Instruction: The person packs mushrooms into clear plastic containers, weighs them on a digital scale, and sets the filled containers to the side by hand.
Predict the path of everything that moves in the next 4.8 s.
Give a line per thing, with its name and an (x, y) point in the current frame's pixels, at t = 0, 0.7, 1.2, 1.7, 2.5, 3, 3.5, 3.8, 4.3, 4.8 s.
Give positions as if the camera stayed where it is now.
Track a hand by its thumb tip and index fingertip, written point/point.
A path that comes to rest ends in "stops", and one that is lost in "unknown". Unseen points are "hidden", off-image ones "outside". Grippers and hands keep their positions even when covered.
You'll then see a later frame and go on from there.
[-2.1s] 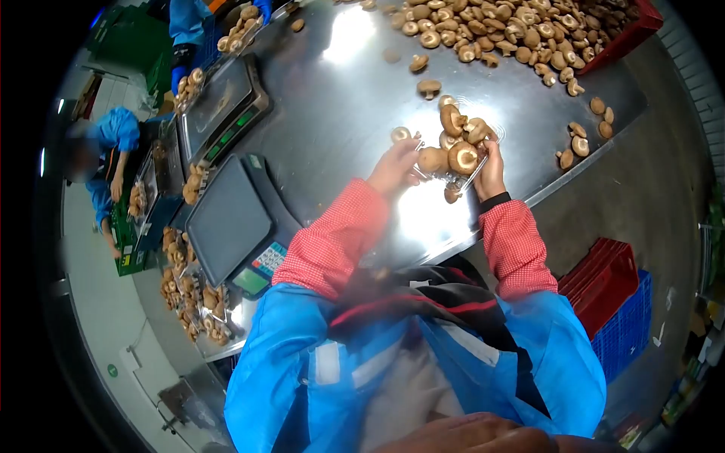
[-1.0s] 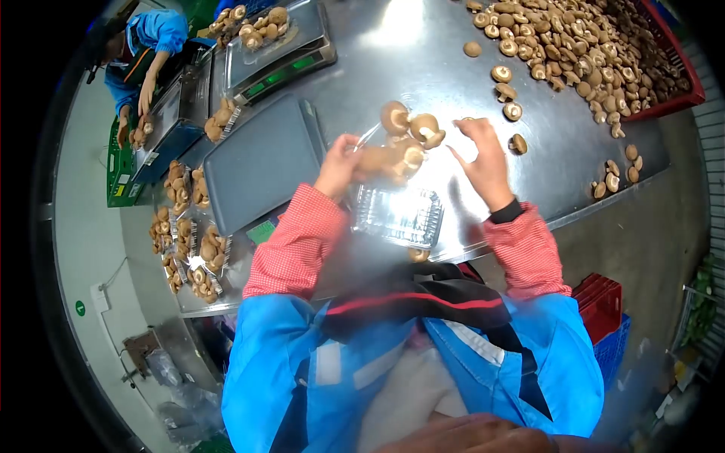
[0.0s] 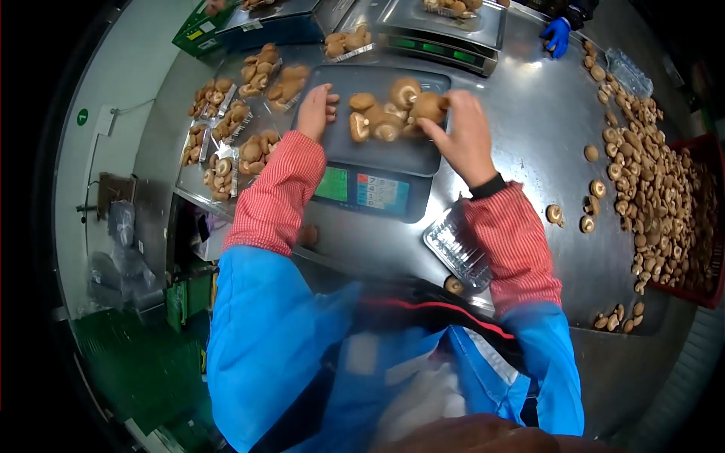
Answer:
clear plastic container of mushrooms: (394, 112) (394, 112) (394, 112) (394, 112) (394, 112) (395, 117) (400, 114) (411, 117) (400, 117) (402, 117)
clear plastic container: (458, 246) (458, 246) (458, 246) (458, 246) (458, 246) (458, 246) (468, 243) stops
brown mushroom: (428, 108) (412, 109) (412, 109) (417, 81) (423, 91) (419, 95) hidden hidden hidden hidden
small brown mushroom: (554, 214) (554, 213) (546, 169) stops
left hand: (322, 87)/(331, 87) (346, 140)/(346, 133) (359, 133)/(354, 134) (359, 134)/(355, 135) (361, 136)/(356, 136) (360, 136)/(356, 132) (382, 115)/(358, 83) (404, 128)/(388, 90) (379, 118)/(362, 84) (358, 127)/(362, 118)
right hand: (428, 125)/(445, 107) (551, 228)/(559, 222) (453, 102)/(456, 81) (428, 89)/(428, 76) (428, 103)/(434, 91) (423, 90)/(426, 89) (457, 230)/(465, 227) (449, 271)/(456, 266) stops

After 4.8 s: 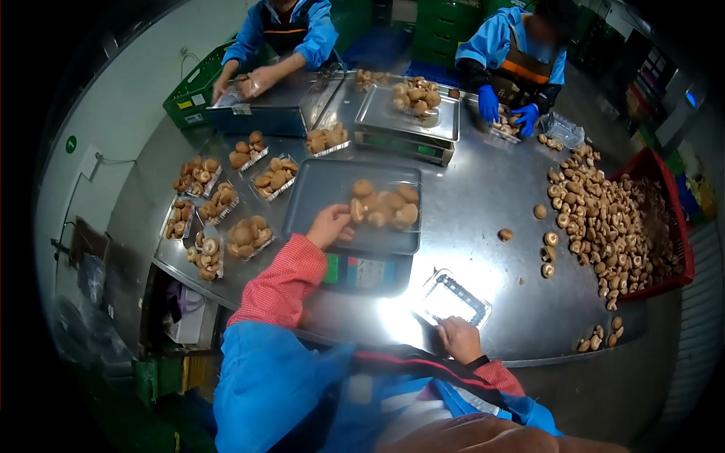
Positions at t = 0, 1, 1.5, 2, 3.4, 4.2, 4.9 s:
clear plastic container of mushrooms: (384, 206) (343, 152) (296, 93) (291, 90) hidden hidden hidden
clear plastic container: (452, 301) (445, 305) (441, 300) (449, 307) (588, 270) (590, 277) (550, 294)
handful of brown mushrooms: hidden hidden hidden hidden (564, 206) (598, 275) (550, 292)
left hand: (348, 216)/(349, 208) (315, 174)/(312, 171) (288, 109)/(283, 113) (320, 119)/(321, 120) (564, 221)/(558, 188) (589, 288)/(605, 264) (547, 279)/(546, 271)
right hand: (439, 329)/(442, 327) (437, 335)/(438, 330) (435, 328)/(432, 322) (449, 331)/(452, 329) (604, 265)/(605, 273) (602, 279)/(604, 274) (568, 300)/(566, 290)

